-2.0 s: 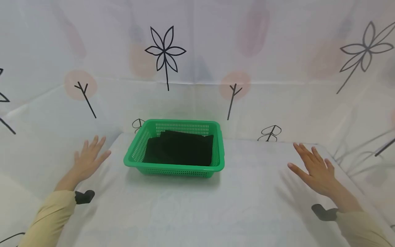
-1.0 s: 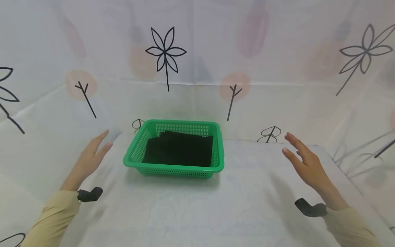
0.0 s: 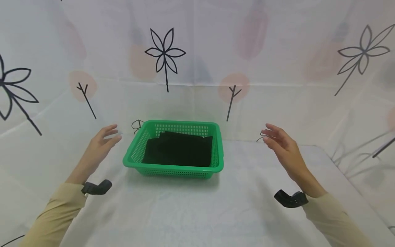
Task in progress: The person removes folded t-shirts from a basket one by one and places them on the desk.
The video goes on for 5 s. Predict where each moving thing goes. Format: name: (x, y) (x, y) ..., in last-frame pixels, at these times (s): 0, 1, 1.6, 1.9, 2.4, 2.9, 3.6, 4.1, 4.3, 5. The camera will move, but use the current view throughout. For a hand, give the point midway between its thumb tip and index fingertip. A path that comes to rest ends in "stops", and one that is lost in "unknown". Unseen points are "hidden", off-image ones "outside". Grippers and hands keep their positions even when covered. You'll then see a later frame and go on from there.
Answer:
left hand: (122, 130) (137, 129) (145, 126) (147, 127) (153, 129) (156, 132) (158, 135) (159, 138) stops
right hand: (271, 132) (240, 130) (229, 127) (224, 126) (217, 127) (211, 130) (207, 134) (206, 136) (206, 137) (205, 141)

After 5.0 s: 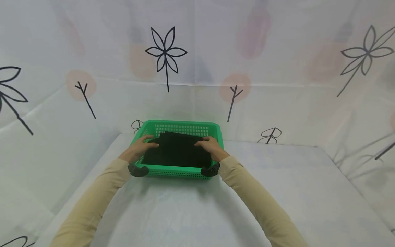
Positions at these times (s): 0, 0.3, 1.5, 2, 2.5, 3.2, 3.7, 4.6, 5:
right hand: (206, 141) (206, 142) (205, 145) (204, 145) (204, 145) (203, 143) (203, 144) (204, 137) (204, 133)

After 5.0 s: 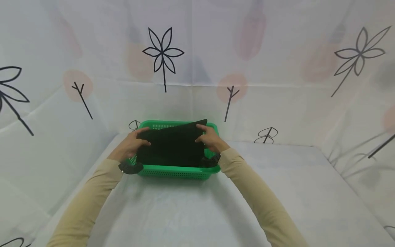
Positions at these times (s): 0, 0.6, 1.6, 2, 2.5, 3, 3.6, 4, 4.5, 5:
black folded t-shirt: (173, 147) (173, 145) (178, 139) (183, 136) (191, 130) (203, 126) (219, 124) (232, 123) (249, 124) (263, 127)
left hand: (154, 136) (153, 135) (155, 129) (159, 126) (165, 121) (177, 118) (192, 116) (205, 115) (222, 114) (237, 117)
right hand: (201, 133) (199, 132) (206, 123) (211, 120) (222, 114) (235, 111) (253, 110) (267, 110) (283, 111) (298, 115)

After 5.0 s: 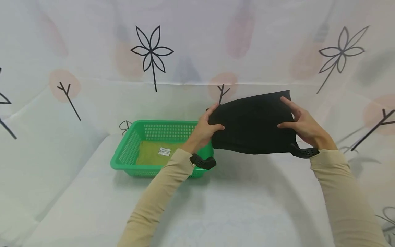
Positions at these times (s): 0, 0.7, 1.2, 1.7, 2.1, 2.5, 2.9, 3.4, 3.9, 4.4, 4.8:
black folded t-shirt: (252, 125) (259, 134) (257, 141) (258, 147) (258, 152) (259, 157) stops
left hand: (227, 115) (237, 124) (239, 131) (241, 138) (242, 143) (242, 150) (240, 152) (239, 154) stops
right hand: (285, 112) (289, 123) (285, 130) (284, 137) (285, 142) (285, 147) (286, 149) (285, 153) (286, 156) stops

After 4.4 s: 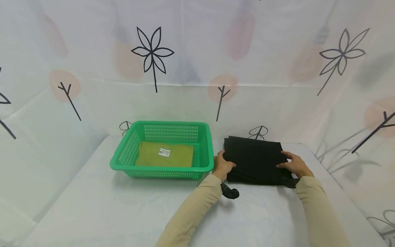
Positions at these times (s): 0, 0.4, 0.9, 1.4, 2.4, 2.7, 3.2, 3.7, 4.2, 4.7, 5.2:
left hand: (236, 158) (236, 157) (239, 155) (245, 157) (243, 153) (238, 153) (226, 150) (208, 147) (188, 142) (170, 135) (158, 131)
right hand: (286, 160) (288, 158) (288, 150) (286, 145) (277, 144) (274, 143) (266, 143) (253, 143) (241, 143) (226, 139) (211, 136)

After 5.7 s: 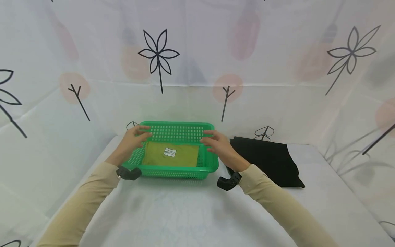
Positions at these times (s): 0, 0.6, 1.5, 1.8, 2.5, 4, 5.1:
olive green folded t-shirt: (170, 155) (170, 155) (170, 155) (170, 155) (169, 154) (169, 153) (172, 147)
left hand: (155, 131) (155, 135) (156, 146) (156, 146) (157, 150) (157, 149) (157, 140)
right hand: (208, 136) (199, 141) (197, 146) (196, 149) (194, 152) (196, 148) (201, 140)

